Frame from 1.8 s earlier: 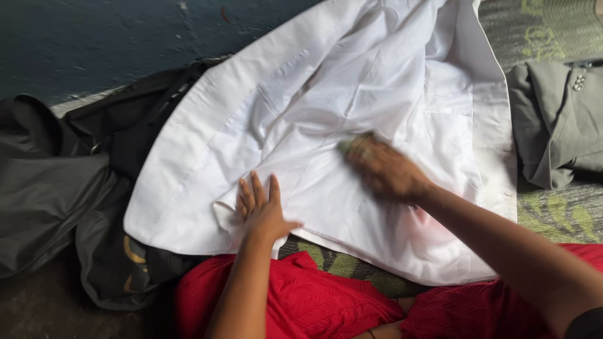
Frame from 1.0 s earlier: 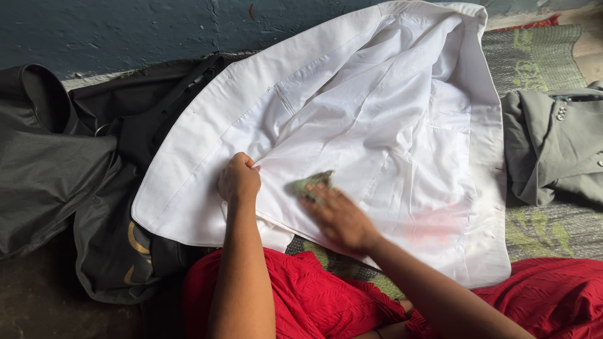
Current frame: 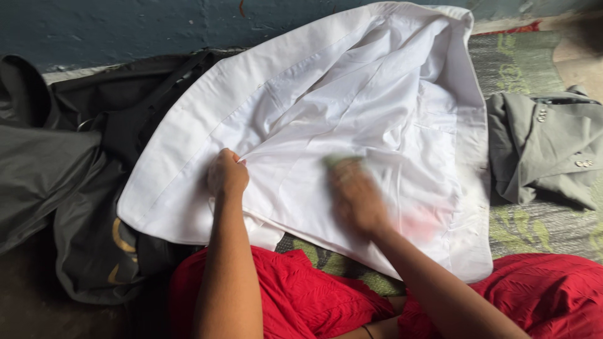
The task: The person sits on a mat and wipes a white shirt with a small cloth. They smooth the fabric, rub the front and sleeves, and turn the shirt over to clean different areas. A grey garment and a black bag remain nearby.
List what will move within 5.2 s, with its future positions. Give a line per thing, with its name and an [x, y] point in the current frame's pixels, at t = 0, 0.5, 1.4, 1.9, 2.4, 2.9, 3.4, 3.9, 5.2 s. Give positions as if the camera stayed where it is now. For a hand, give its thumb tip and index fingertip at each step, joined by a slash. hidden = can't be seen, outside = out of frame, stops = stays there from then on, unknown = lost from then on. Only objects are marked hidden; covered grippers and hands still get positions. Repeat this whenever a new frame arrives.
white blazer-style shirt: [322, 144] [325, 142] [325, 147] [334, 143] [325, 148] [330, 147] [330, 159] [318, 159] [316, 154]
small green cloth: [343, 167] [333, 154] [436, 198] [462, 226] [445, 173] [352, 177] [358, 133] [395, 62] [333, 93]
left hand: [242, 160]/[236, 161] [240, 160]/[235, 161] [257, 153]/[253, 142] [247, 192]/[244, 182] [332, 174]/[333, 171] [352, 249]/[352, 224] [362, 231]/[364, 234] [359, 240]/[361, 237] [371, 248]/[368, 224]
right hand: [341, 199]/[334, 167] [331, 183]/[328, 156] [412, 197]/[433, 182] [452, 220]/[449, 212] [435, 157]/[442, 150] [346, 215]/[335, 196] [366, 142]/[358, 120] [380, 89]/[380, 67] [326, 126]/[318, 106]

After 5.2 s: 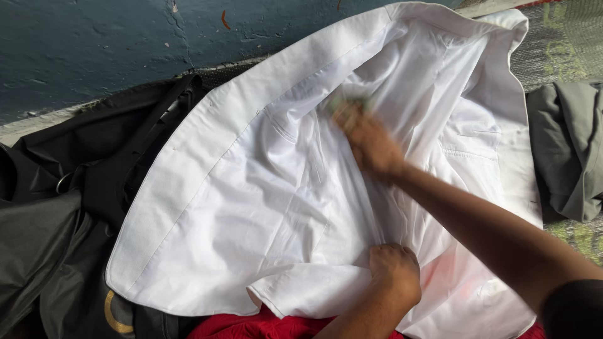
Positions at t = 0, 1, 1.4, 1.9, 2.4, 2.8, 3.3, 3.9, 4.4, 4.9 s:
white blazer-style shirt: [334, 174] [335, 180] [333, 182] [337, 190] [338, 183] [335, 175] [338, 170] [336, 174] [335, 169] [341, 172]
small green cloth: [349, 108] [387, 131] [381, 216] [422, 143] [481, 200] [445, 197] [446, 197] [447, 195] [440, 197] [412, 140]
left hand: [406, 284]/[400, 251] [409, 302]/[402, 269] [409, 307]/[401, 278] [424, 295]/[406, 278] [408, 224]/[408, 187] [405, 228]/[408, 204] [345, 180]/[339, 164] [369, 216]/[362, 211] [319, 169]/[314, 163] [316, 172]/[311, 157]
right hand: [343, 149]/[331, 124] [395, 154]/[374, 134] [386, 237]/[360, 221] [416, 179]/[411, 150] [477, 203]/[464, 175] [446, 200]/[435, 167] [445, 197]/[436, 165] [447, 186]/[444, 162] [433, 192]/[425, 168] [399, 176]/[395, 154]

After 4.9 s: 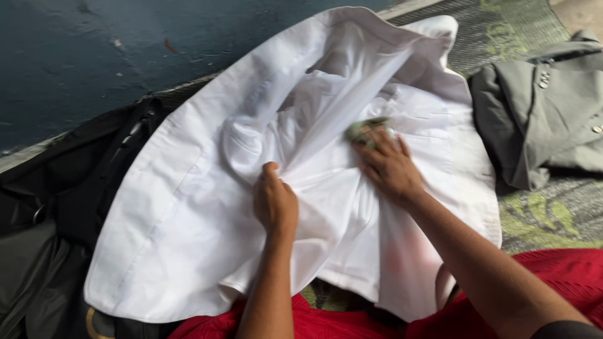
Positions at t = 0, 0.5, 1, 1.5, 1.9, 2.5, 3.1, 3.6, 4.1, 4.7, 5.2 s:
small green cloth: [367, 135] [330, 219] [382, 109] [366, 123] [437, 116] [449, 121] [459, 171] [477, 196] [479, 198] [474, 184] [362, 221]
left hand: [279, 178]/[272, 164] [299, 177]/[304, 164] [284, 172]/[283, 149] [282, 174]/[282, 157] [277, 175]/[278, 157] [276, 172]/[277, 159] [269, 172]/[270, 159] [271, 162]/[266, 150] [285, 165]/[284, 155] [305, 169]/[307, 161] [330, 187]/[331, 183]
right hand: [361, 170]/[355, 150] [344, 248]/[334, 245] [363, 127]/[368, 103] [358, 144]/[354, 125] [420, 128]/[431, 109] [431, 138]/[442, 118] [476, 160]/[467, 151] [462, 184]/[493, 182] [466, 188]/[485, 187] [466, 176]/[484, 159] [374, 218]/[348, 189]

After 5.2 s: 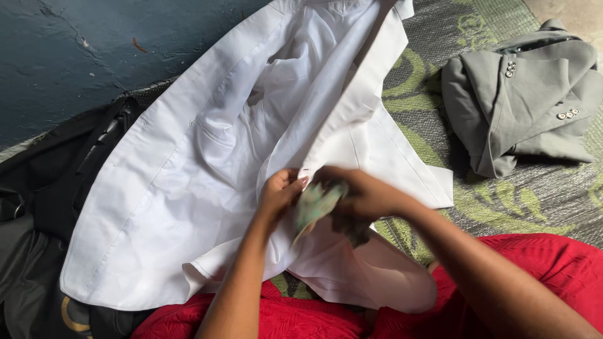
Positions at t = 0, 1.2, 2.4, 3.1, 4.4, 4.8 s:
white blazer-style shirt: [273, 169] [277, 177] [277, 160] [288, 151] [299, 183] [285, 178]
small green cloth: [327, 207] hidden [399, 177] [381, 273] [386, 308] [336, 197]
left hand: [304, 179]/[306, 174] [316, 183]/[313, 179] [298, 176]/[296, 170] [330, 203]/[335, 197] [278, 280]/[265, 270] [325, 270]/[296, 229]

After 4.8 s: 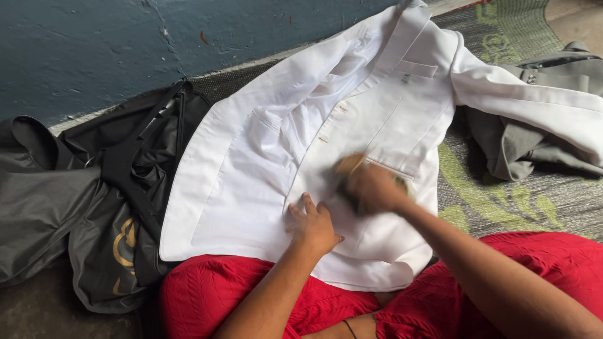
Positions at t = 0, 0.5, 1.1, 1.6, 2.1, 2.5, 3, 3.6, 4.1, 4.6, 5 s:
white blazer-style shirt: [316, 155] [305, 149] [299, 159] [297, 158] [303, 157] [302, 159] [304, 160] stops
small green cloth: [358, 179] [379, 136] [350, 135] [345, 110] [344, 122] [309, 201] [304, 207] [293, 216] [343, 240] [326, 221] [390, 210]
left hand: [341, 240]/[319, 202] [339, 241]/[318, 229] [349, 237]/[323, 235] [326, 201]/[311, 203] [295, 193]/[294, 186] [298, 193]/[294, 187] [297, 192]/[295, 189] [293, 185]/[293, 185] [289, 182]/[287, 184] [292, 188]/[287, 185] [289, 189]/[285, 186]
right hand: [360, 192]/[361, 187] [374, 158]/[375, 147] [337, 150]/[335, 141] [342, 140]/[336, 127] [336, 151]/[336, 133] [324, 226]/[306, 204] [307, 243]/[293, 227] [296, 238]/[289, 212] [364, 266]/[345, 247] [344, 247]/[329, 231] [398, 213]/[385, 197]

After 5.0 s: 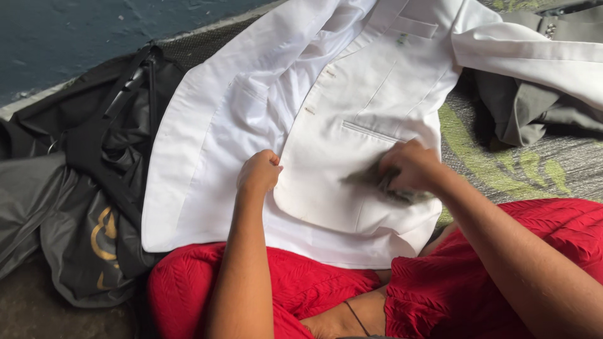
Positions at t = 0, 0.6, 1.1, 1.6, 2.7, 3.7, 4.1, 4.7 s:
small green cloth: [388, 182] [384, 132] [356, 159] [361, 185] [357, 146] [314, 107] [355, 44] [340, 65]
left hand: [280, 167]/[275, 164] [318, 168]/[314, 160] [349, 227]/[343, 210] [351, 219]/[343, 210] [341, 188]/[313, 145] [344, 195]/[318, 158] stops
right hand: [397, 184]/[383, 169] [401, 139]/[390, 123] [367, 172]/[362, 166] [376, 186]/[374, 171] [344, 170]/[336, 139] [333, 129]/[318, 116] [369, 65]/[352, 49] [350, 77]/[340, 61]

